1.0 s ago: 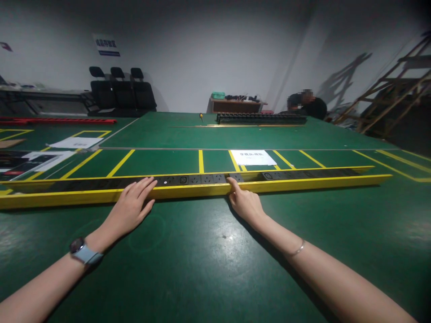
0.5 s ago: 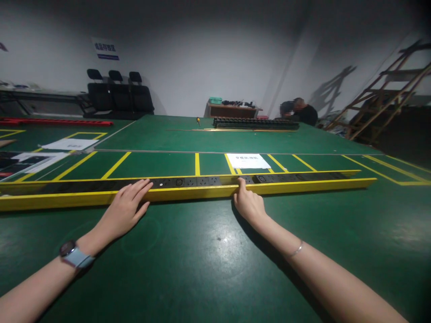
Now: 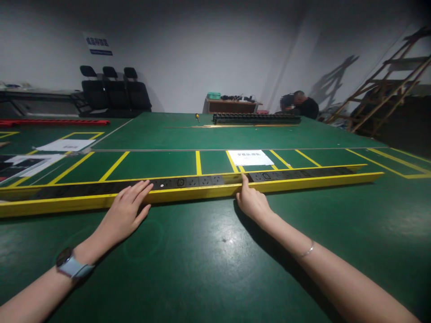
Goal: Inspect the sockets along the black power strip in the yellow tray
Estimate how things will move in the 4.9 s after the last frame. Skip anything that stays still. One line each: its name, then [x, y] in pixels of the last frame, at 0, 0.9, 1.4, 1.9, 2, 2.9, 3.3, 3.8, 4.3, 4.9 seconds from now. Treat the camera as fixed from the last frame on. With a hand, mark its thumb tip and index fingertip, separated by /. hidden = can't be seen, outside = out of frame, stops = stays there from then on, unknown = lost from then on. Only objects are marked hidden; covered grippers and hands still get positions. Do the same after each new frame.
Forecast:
long yellow tray: [203, 192] [203, 192] [203, 192] [203, 192] [203, 192] [204, 193] [219, 193] stops
black three-pin socket module: [248, 179] [265, 179] stops
black three-pin socket module: [218, 179] [220, 181] [223, 180] [239, 180] [242, 179] [255, 180] stops
black three-pin socket module: [205, 180] [205, 180] [205, 180] [205, 180] [205, 180] [205, 180] [205, 180] [220, 183] [222, 182] [228, 182]
right hand: [240, 193]/[243, 176] [224, 197]/[219, 178] [224, 200]/[219, 182] [233, 194]/[235, 181] [235, 193]/[237, 181] [218, 190]/[220, 190] [234, 189]/[235, 187] [215, 200]/[217, 180] [216, 197]/[220, 181] [220, 198]/[223, 185]

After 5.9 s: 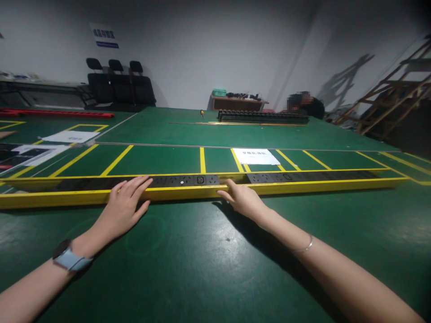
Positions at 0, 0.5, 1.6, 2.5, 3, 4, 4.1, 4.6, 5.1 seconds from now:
long yellow tray: [224, 191] [233, 190] [242, 187] stops
black three-pin socket module: [213, 179] [213, 179] [232, 177] [247, 178] [257, 176] stops
black IEC socket module: [201, 180] [201, 180] [201, 180] [201, 180] [201, 180] [226, 177] [228, 177] [237, 177] [248, 176]
right hand: [222, 192]/[229, 188] [229, 188]/[236, 194] [229, 192]/[230, 175] [231, 192]/[240, 184] [240, 192]/[249, 184] [224, 193]/[225, 175] [223, 194]/[225, 174] [224, 192]/[228, 181] [226, 191]/[237, 181]

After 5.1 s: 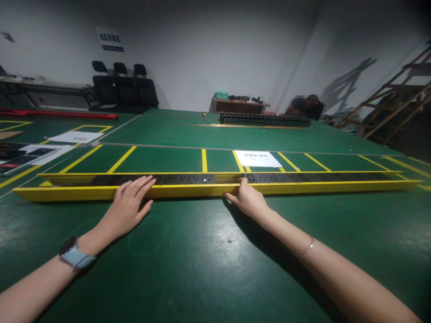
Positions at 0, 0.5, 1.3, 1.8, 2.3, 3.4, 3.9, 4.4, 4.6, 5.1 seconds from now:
long yellow tray: [244, 189] [245, 189] [258, 190] stops
black IEC socket module: [250, 179] [269, 179] stops
black module with white indicator: [207, 179] [207, 179] [207, 179] [207, 179] [227, 180] [229, 179] [231, 180] [232, 180] [232, 180] [252, 180]
right hand: [227, 193]/[238, 183] [225, 190]/[229, 190] [242, 190]/[246, 193] [228, 196]/[232, 173] [226, 199]/[225, 177] [222, 200]/[224, 176] [228, 196]/[229, 176] [225, 195]/[226, 183] [226, 196]/[227, 184] [238, 196]/[246, 185]

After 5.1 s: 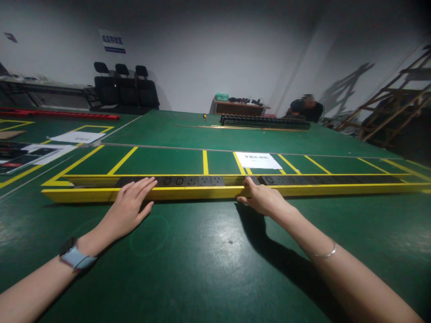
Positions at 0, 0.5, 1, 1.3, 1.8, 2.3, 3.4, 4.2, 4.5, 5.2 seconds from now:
long yellow tray: [260, 191] [260, 191] [260, 191] [260, 191] [260, 191] [260, 191] [281, 189] [293, 188] stops
black module with white indicator: [253, 181] [256, 181] [291, 178] stops
black three-pin socket module: [216, 180] [216, 180] [217, 181] [222, 181] [226, 181] [241, 181] hidden [280, 177] stops
black three-pin socket module: [204, 180] [204, 180] [204, 180] [204, 180] [204, 180] [204, 180] [204, 180] [243, 178] stops
right hand: [239, 197]/[246, 186] [235, 195]/[247, 181] [217, 202]/[215, 181] [221, 195]/[221, 182] [221, 199]/[217, 184] [230, 193]/[235, 186] [247, 189]/[254, 192] [233, 200]/[239, 174] [236, 198]/[240, 176] [231, 198]/[236, 177]

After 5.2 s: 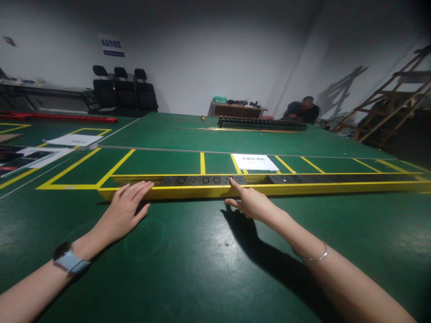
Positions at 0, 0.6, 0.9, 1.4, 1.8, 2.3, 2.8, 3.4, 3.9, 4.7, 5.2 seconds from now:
black three-pin socket module: [240, 180] [246, 180] [246, 180] [252, 180] [262, 179] stops
black three-pin socket module: [228, 180] [228, 180] [228, 180] [228, 180] [228, 180] [228, 180] [228, 180] [229, 180] [229, 180] [235, 180] [240, 180]
right hand: [228, 200]/[232, 179] [237, 195]/[244, 179] [234, 196]/[241, 186] [236, 195]/[245, 189] [242, 191]/[256, 189] [246, 192]/[259, 189] [227, 201]/[225, 177] [229, 199]/[228, 178] [224, 201]/[224, 177] [223, 199]/[225, 178] [232, 194]/[234, 184]

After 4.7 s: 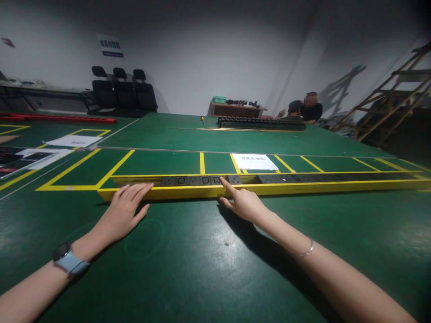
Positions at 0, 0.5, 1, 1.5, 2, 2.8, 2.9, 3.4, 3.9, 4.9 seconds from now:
black three-pin socket module: [234, 179] [239, 180] [252, 179] stops
black IEC socket module: [217, 180] [217, 180] [217, 180] [216, 180] [224, 180] [244, 179] stops
black IEC socket module: [206, 180] [206, 180] [206, 180] [206, 180] [206, 180] [206, 180] [206, 180] [214, 180] [222, 180] [240, 178]
right hand: [222, 199]/[224, 177] [231, 194]/[233, 184] [243, 191]/[248, 185] [218, 200]/[217, 178] [219, 198]/[217, 179] [222, 198]/[228, 180] [216, 202]/[217, 179] [215, 199]/[214, 183] [217, 198]/[214, 184] [216, 198]/[221, 176]

